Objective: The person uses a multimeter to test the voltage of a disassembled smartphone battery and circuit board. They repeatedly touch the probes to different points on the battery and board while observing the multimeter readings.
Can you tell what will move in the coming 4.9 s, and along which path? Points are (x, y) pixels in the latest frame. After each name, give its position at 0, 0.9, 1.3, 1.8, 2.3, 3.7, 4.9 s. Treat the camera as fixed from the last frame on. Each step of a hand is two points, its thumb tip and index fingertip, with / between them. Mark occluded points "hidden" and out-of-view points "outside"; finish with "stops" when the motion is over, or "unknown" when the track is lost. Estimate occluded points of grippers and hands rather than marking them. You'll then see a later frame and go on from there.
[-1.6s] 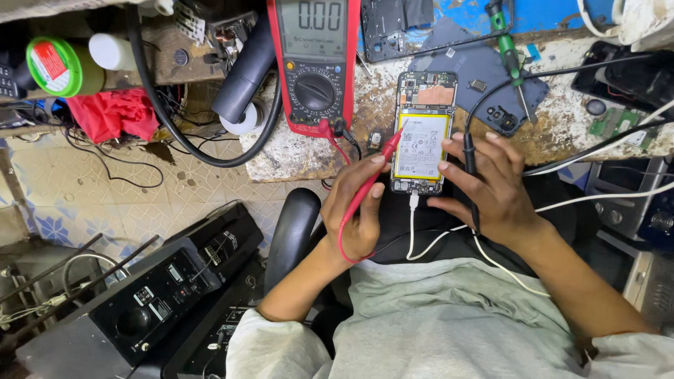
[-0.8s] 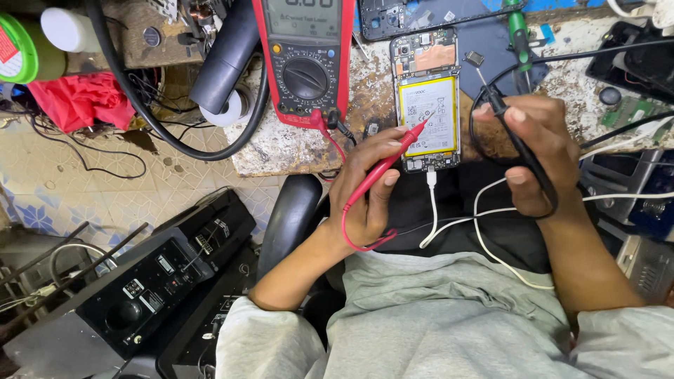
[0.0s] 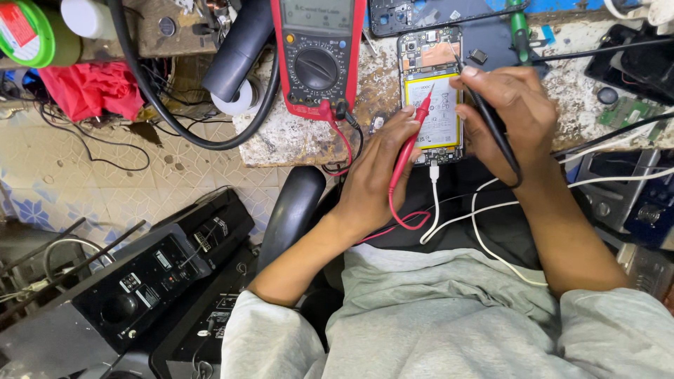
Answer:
red multimeter: (317, 44) (317, 32) (312, 19) (310, 37) (312, 46) (319, 47) (319, 47)
red test probe: (411, 142) (283, 93) (315, 107) (269, 102) (265, 114) (409, 133) (406, 140)
black test probe: (493, 128) (489, 137) (490, 135) (473, 111) (404, 99) (507, 114) (516, 108)
left hand: (414, 154)/(418, 127) (363, 103)/(310, 77) (380, 123)/(343, 103) (337, 113)/(301, 89) (343, 132)/(299, 105) (418, 155)/(418, 121) (414, 149)/(417, 121)
right hand: (458, 107)/(469, 72) (459, 121)/(459, 94) (458, 115)/(458, 87) (451, 108)/(431, 91) (364, 124)/(365, 56) (467, 92)/(468, 76) (465, 99)/(461, 88)

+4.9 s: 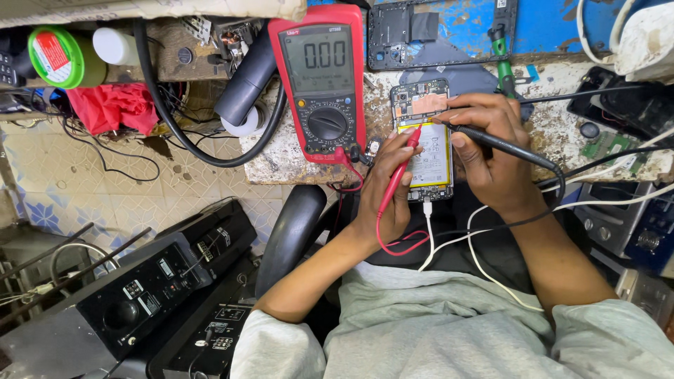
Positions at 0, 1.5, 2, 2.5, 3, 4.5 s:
black test probe: (499, 145) (496, 150) (499, 146) (498, 145) (508, 146) (463, 147)
right hand: (453, 135)/(451, 124) (450, 131)/(450, 121) (451, 127)/(450, 120) (450, 128)/(449, 120) (476, 133)/(473, 110) (444, 137)/(432, 128)

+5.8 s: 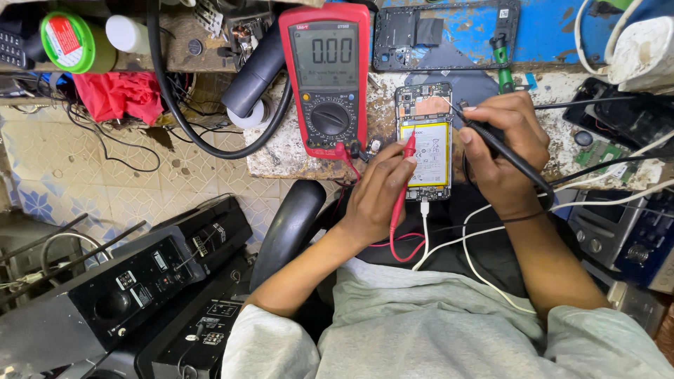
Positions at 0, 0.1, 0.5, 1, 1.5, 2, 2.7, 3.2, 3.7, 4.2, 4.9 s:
black test probe: (503, 149) (516, 148) (527, 142) (519, 137) (515, 135) (512, 134) (513, 132) (513, 132) (512, 132) (514, 132) (519, 131)
left hand: (398, 181)/(412, 161) (395, 178)/(410, 159) (396, 175)/(413, 156) stops
right hand: (469, 128)/(470, 114) (477, 130)/(474, 116) (480, 121)/(475, 117) (475, 116)/(469, 119) (467, 116)/(462, 120) (466, 113)/(463, 119) (463, 113)/(462, 118) (463, 112)/(463, 118) (462, 112)/(464, 118) (462, 112)/(463, 118) (469, 114)/(464, 118)

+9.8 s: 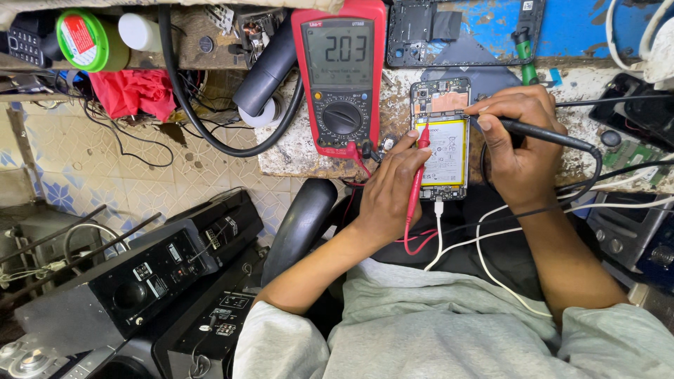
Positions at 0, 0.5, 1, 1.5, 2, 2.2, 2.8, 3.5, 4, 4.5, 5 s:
black test probe: (541, 133) (552, 136) (553, 137) (552, 137) (552, 137) (550, 136) (545, 134) (556, 139) (555, 140) (552, 140) (544, 138)
right hand: (485, 114)/(482, 116) (504, 116)/(496, 111) (504, 115)/(497, 113) (503, 117)/(497, 112) (503, 117)/(496, 112) (502, 117)/(495, 112) (492, 115)/(487, 115) (508, 121)/(504, 112) (509, 122)/(502, 111) (505, 123)/(498, 110) (494, 122)/(490, 109)

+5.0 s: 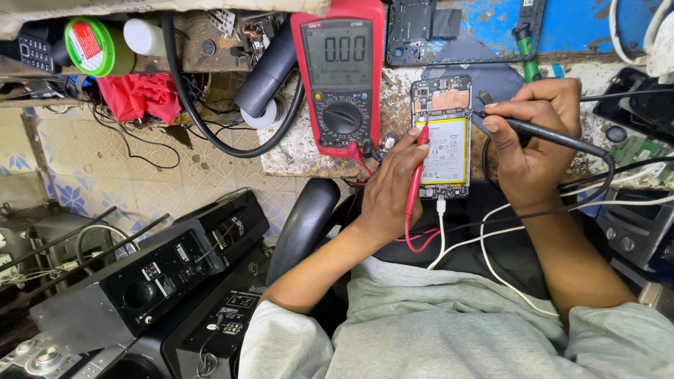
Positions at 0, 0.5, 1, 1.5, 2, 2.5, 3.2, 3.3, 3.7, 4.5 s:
right hand: (494, 118)/(491, 106) (494, 121)/(491, 107) (491, 120)/(490, 106) (501, 121)/(520, 113) (498, 121)/(523, 118) (499, 116)/(508, 118) (498, 115)/(509, 118) (498, 114)/(508, 118) (496, 114)/(504, 121) (502, 115)/(511, 120)

